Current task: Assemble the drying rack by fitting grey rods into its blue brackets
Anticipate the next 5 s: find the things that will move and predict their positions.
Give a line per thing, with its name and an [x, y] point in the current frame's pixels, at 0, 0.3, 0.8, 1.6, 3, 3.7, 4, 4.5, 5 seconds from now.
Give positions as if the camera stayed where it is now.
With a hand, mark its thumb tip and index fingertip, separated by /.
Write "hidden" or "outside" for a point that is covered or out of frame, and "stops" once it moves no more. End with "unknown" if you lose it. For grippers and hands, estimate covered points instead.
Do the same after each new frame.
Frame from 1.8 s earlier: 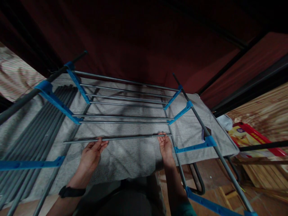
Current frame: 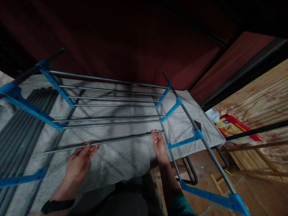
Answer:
grey rod: [122, 139] [121, 139] [121, 139] [122, 139] [119, 137] [113, 135] [112, 134] [110, 133] [121, 130]
left hand: [92, 145]/[87, 149] [92, 145]/[87, 149] [91, 146]/[88, 148] [91, 146]/[87, 149] [86, 142]/[80, 145] [90, 136]/[87, 134] [94, 136]/[92, 134] [104, 135]/[102, 131] [88, 134]/[87, 137]
right hand: [158, 133]/[157, 132] [158, 133]/[158, 132] [159, 132]/[158, 132] [158, 132]/[158, 132] [157, 132]/[158, 132] [158, 133]/[161, 133] [159, 130]/[161, 131] [158, 129]/[159, 130] [159, 125]/[160, 127]

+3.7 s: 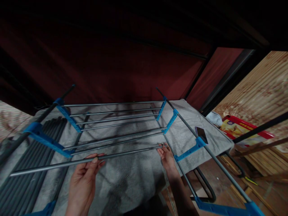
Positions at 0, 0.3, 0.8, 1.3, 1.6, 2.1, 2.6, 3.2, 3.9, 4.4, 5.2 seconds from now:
grey rod: [119, 154] [118, 154] [116, 153] [126, 149] [125, 149] [120, 156] [115, 154] [101, 154] [77, 148] [62, 129] [139, 120]
left hand: [99, 158]/[96, 157] [103, 159]/[100, 157] [112, 155]/[109, 152] [97, 157]/[96, 160] [87, 162]/[86, 166] [92, 162]/[92, 161] [106, 157]/[106, 153] [103, 156]/[102, 150] [111, 158]/[109, 151] [115, 160]/[113, 153] [116, 166]/[117, 158]
right hand: [163, 146]/[165, 145] [163, 143]/[165, 144] [162, 141]/[163, 142] [162, 137]/[163, 140] [160, 135]/[161, 136] [160, 144]/[160, 144] [157, 149]/[158, 147] [154, 153]/[157, 151] [141, 162]/[142, 160] [133, 169]/[134, 167] [139, 155]/[139, 152]

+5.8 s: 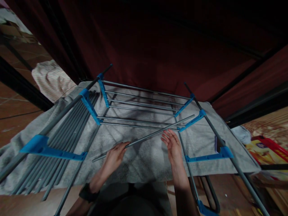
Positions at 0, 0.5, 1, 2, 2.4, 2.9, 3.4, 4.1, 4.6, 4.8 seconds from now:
grey rod: [148, 137] [144, 142] [143, 145] [143, 144] [143, 144] [145, 142] [144, 141] stops
left hand: [126, 149]/[130, 144] [122, 151]/[126, 146] [115, 150]/[122, 146] [112, 146]/[117, 142] [109, 145]/[114, 140] [109, 140]/[107, 136] [107, 138]/[104, 138] [101, 137]/[98, 142] [106, 138]/[105, 138] [105, 138]/[103, 138]
right hand: [170, 135]/[169, 131] [177, 135]/[178, 134] [176, 140]/[178, 143] [178, 146]/[179, 148] [178, 146]/[179, 147] [178, 145]/[179, 145] [177, 145]/[178, 144] [177, 144]/[180, 144] [177, 144]/[184, 143] [176, 144]/[184, 143]

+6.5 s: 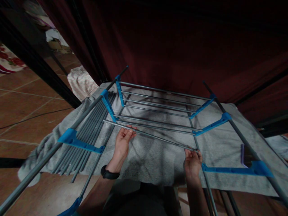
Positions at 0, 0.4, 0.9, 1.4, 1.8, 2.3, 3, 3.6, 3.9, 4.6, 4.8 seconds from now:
grey rod: [148, 135] [148, 132] [144, 131] [140, 128] [134, 126] [127, 122] [124, 119] [121, 114] [119, 105] [136, 88] [136, 88]
left hand: [133, 130]/[131, 128] [138, 129]/[134, 124] [139, 129]/[138, 124] [138, 128]/[138, 124] [138, 128]/[137, 123] [139, 129]/[138, 125] [141, 131]/[139, 125] [145, 134]/[143, 128] [149, 140]/[148, 134] [153, 150]/[153, 146] [151, 149]/[151, 144]
right hand: [193, 151]/[198, 151] [193, 151]/[197, 151] [192, 151]/[194, 151] [190, 151]/[190, 149] [181, 149]/[183, 147] [175, 151]/[173, 148] [170, 154]/[166, 149] [165, 155]/[160, 150] [159, 157]/[155, 152] [151, 157]/[147, 153] [151, 157]/[147, 153]

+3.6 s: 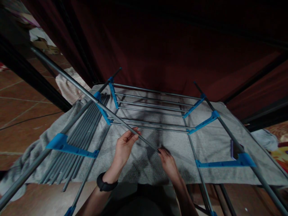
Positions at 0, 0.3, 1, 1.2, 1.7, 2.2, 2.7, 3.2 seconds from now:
grey rod: [115, 116] [113, 107] [129, 89] [130, 90] [167, 102] [172, 124] [160, 135] [155, 138]
left hand: [139, 135]/[138, 130] [144, 140]/[143, 135] [148, 150]/[149, 146] [146, 150]/[147, 145] [137, 148]/[139, 146] [130, 149]/[134, 145] [117, 147]/[120, 144] [113, 147]/[117, 143]
right hand: [161, 155]/[156, 151] [155, 157]/[151, 153] [147, 157]/[143, 154] [147, 158]/[143, 154] [156, 149]/[154, 145] [180, 130]/[179, 127] [196, 127]/[194, 124] [195, 131]/[195, 128]

